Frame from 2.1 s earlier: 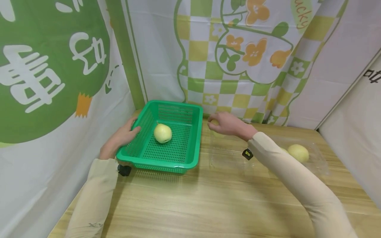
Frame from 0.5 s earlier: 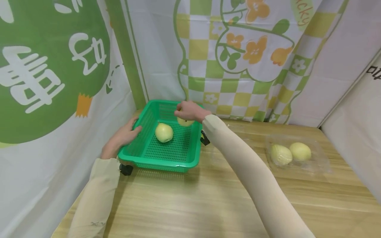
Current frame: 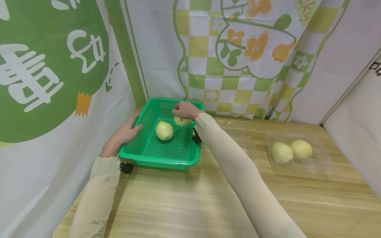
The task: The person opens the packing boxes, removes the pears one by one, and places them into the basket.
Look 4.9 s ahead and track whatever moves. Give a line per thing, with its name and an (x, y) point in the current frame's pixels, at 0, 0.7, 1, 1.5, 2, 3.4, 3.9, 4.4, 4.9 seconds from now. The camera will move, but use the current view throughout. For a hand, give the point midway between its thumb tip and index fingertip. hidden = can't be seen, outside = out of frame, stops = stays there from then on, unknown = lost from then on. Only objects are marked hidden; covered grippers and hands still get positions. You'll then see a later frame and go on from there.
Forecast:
yellow pear: (182, 120) (177, 126) (179, 128) (188, 135) stops
left hand: (137, 119) (137, 119) (137, 119) (137, 118) (137, 118) (138, 121) (140, 123) (152, 123) (185, 129)
right hand: (173, 114) (166, 120) (167, 121) (167, 124) (171, 115) (191, 114) (210, 117) (224, 116) (250, 117)

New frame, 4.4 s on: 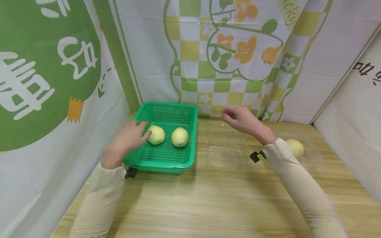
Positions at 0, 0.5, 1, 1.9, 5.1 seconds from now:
clear plastic clamshell box: (299, 151) (299, 151) (299, 151) (299, 151) (289, 151)
left hand: (146, 127) (178, 132) (202, 142) (242, 163) (281, 163)
right hand: (216, 118) (241, 118) (275, 117) (307, 134) (305, 150)

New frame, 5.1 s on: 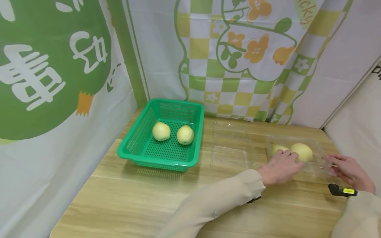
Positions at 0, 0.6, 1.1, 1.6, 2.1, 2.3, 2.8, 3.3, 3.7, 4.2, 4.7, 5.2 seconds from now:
left hand: (289, 167) (288, 165) (289, 164) (292, 161) (293, 162) (292, 161) (294, 158) (299, 143) (301, 146) (299, 144) (291, 132) (278, 121)

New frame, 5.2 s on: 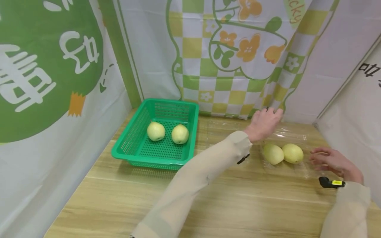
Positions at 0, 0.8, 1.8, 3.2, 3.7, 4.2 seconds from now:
left hand: (270, 119) (260, 122) (262, 122) (226, 130) (202, 128) (179, 123)
right hand: (303, 154) (305, 155) (304, 154) (306, 151) (308, 145) (292, 139)

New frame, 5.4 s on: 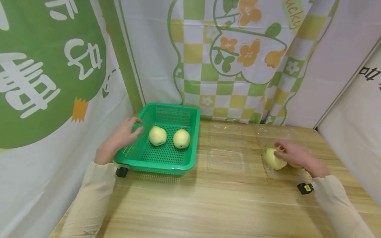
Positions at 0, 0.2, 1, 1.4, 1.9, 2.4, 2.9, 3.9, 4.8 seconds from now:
yellow pear: (274, 159) (274, 159) (273, 159) (273, 159) (276, 150) (264, 130) (247, 122) (202, 121) (171, 123)
left hand: (139, 125) (136, 123) stops
right hand: (266, 149) (262, 151) (258, 153) (259, 153) (260, 145) (251, 128) (234, 120) (190, 120) (157, 120)

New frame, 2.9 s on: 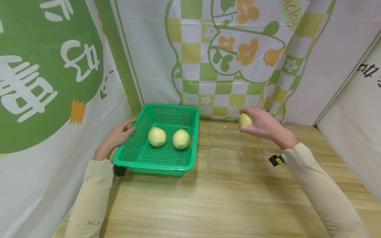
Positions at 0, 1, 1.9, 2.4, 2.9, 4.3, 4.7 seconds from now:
yellow pear: (246, 121) (202, 121) (171, 123) (158, 128) (153, 141) (156, 149) (156, 149)
right hand: (234, 119) (190, 120) (156, 120) (144, 125) (140, 139) (147, 142) (157, 138)

